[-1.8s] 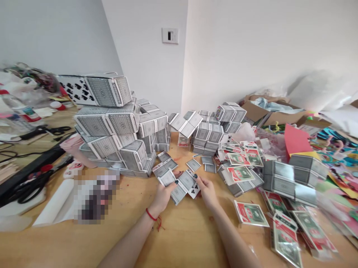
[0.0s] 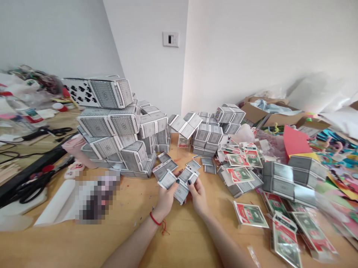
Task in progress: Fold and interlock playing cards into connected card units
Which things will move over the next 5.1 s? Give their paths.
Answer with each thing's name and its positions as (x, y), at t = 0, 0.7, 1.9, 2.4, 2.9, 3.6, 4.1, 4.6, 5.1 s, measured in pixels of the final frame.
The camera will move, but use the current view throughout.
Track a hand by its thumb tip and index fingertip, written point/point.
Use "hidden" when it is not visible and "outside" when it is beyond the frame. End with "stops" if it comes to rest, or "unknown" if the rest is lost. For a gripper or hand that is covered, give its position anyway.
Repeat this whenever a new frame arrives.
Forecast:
interlocked folded card unit: (179, 183) (182, 186) (165, 168) (164, 166) (164, 167) (167, 169) (168, 170) (168, 176) (167, 177)
seven of clubs playing card: hidden hidden (187, 176) (188, 175) (185, 177) (187, 181) (186, 183) (178, 196) (175, 198)
left hand: (180, 183)/(178, 174) (183, 186)/(184, 177) (166, 174)/(163, 166) (161, 173)/(161, 170) (162, 173)/(163, 169) (165, 174)/(164, 168) (167, 176)/(165, 168) (162, 169)/(165, 163) (156, 167)/(159, 162)
right hand: (189, 182)/(187, 179) (199, 178)/(194, 187) (194, 181)/(197, 191) (196, 179)/(194, 180) (193, 183)/(193, 183) (192, 182)/(191, 185) (192, 185)/(191, 187) (181, 199)/(179, 200) (174, 196)/(175, 202)

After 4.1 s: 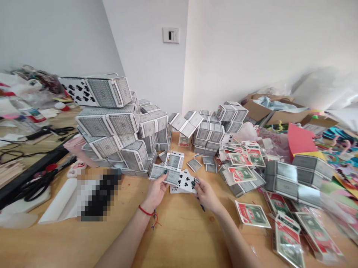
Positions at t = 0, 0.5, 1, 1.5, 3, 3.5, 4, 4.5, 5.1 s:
interlocked folded card unit: (168, 169) (168, 175) (167, 176) (167, 177) (174, 183) (178, 190) (179, 191) (178, 192) (175, 189)
seven of clubs playing card: (186, 182) (178, 195) (176, 197) (175, 196) (192, 178) (197, 181) (196, 182) (196, 182) (194, 178)
left hand: (167, 175)/(166, 167) (162, 168)/(166, 162) (157, 166)/(159, 161) (157, 167)/(162, 163) (172, 176)/(173, 169) (172, 184)/(174, 171) (175, 184)/(176, 176) (174, 184)/(174, 176) (172, 182)/(171, 173)
right hand: (193, 184)/(192, 186) (181, 199)/(179, 200) (174, 195)/(176, 201) (173, 195)/(176, 199) (194, 179)/(196, 171) (197, 181)/(199, 179) (196, 182)/(199, 181) (198, 181)/(200, 181) (196, 178)/(197, 178)

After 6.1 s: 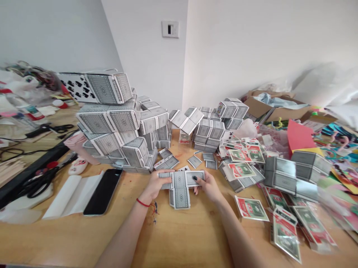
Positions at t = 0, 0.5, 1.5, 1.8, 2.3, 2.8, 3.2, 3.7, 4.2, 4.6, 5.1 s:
right hand: (195, 178)/(197, 179) (193, 178)/(195, 180) (191, 178)/(194, 183) (193, 178)/(195, 186) (191, 179)/(193, 188) (192, 177)/(194, 185) (191, 177)/(192, 183) (190, 179)/(189, 179) (192, 178)/(191, 183) (194, 179)/(197, 186) (193, 179)/(196, 185)

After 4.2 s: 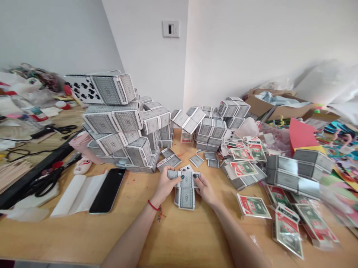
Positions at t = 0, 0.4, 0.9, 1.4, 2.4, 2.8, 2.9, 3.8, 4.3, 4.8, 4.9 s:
interlocked folded card unit: (185, 187) (184, 187) (185, 188) (185, 188) (184, 187) (185, 178) (187, 180) (184, 172) stops
left hand: (182, 178)/(174, 171) (180, 178)/(174, 171) (180, 179)/(175, 172) (182, 179)/(175, 172) (181, 178)/(174, 171) (181, 181)/(180, 174) (183, 186)/(184, 185) (185, 180)/(184, 176) (182, 177)/(182, 172) (185, 180)/(183, 171) (186, 181)/(178, 168)
right hand: (194, 177)/(194, 181) (196, 178)/(200, 184) (195, 178)/(198, 184) (194, 178)/(197, 184) (193, 179)/(196, 186) (205, 174)/(201, 174) (209, 173)/(203, 171) (196, 176)/(193, 176) (199, 173)/(195, 175) (196, 179)/(194, 175) (196, 178)/(195, 175)

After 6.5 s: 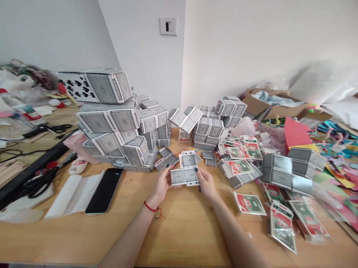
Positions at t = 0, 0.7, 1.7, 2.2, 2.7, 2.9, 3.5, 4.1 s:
interlocked folded card unit: (186, 170) (180, 174) (165, 163) (164, 163) (165, 164) (167, 165) (171, 168) (176, 164)
black clubs playing card: hidden hidden (193, 167) (187, 174) (186, 176) (186, 176) (188, 178) (193, 174)
left hand: (172, 169)/(176, 166) (178, 178)/(179, 171) (170, 168)/(170, 164) (170, 168)/(170, 163) (174, 170)/(174, 166) (175, 171)/(175, 166) (180, 173)/(180, 171) (177, 175)/(178, 172)
right hand: (197, 170)/(194, 177) (199, 169)/(191, 172) (198, 170)/(199, 171) (190, 176)/(192, 178) (190, 178)/(192, 178) (190, 177)/(191, 178) (187, 179)/(189, 180) (193, 174)/(193, 175)

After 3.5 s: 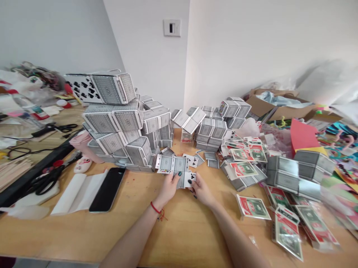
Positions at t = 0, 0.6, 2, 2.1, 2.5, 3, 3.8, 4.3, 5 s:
right hand: (189, 180)/(191, 181) (195, 175)/(195, 176) (193, 178)/(195, 181) (194, 178)/(195, 181) (192, 177)/(193, 181) (190, 182)/(186, 178) (191, 178)/(186, 173) (187, 182)/(184, 187) (183, 185)/(188, 195)

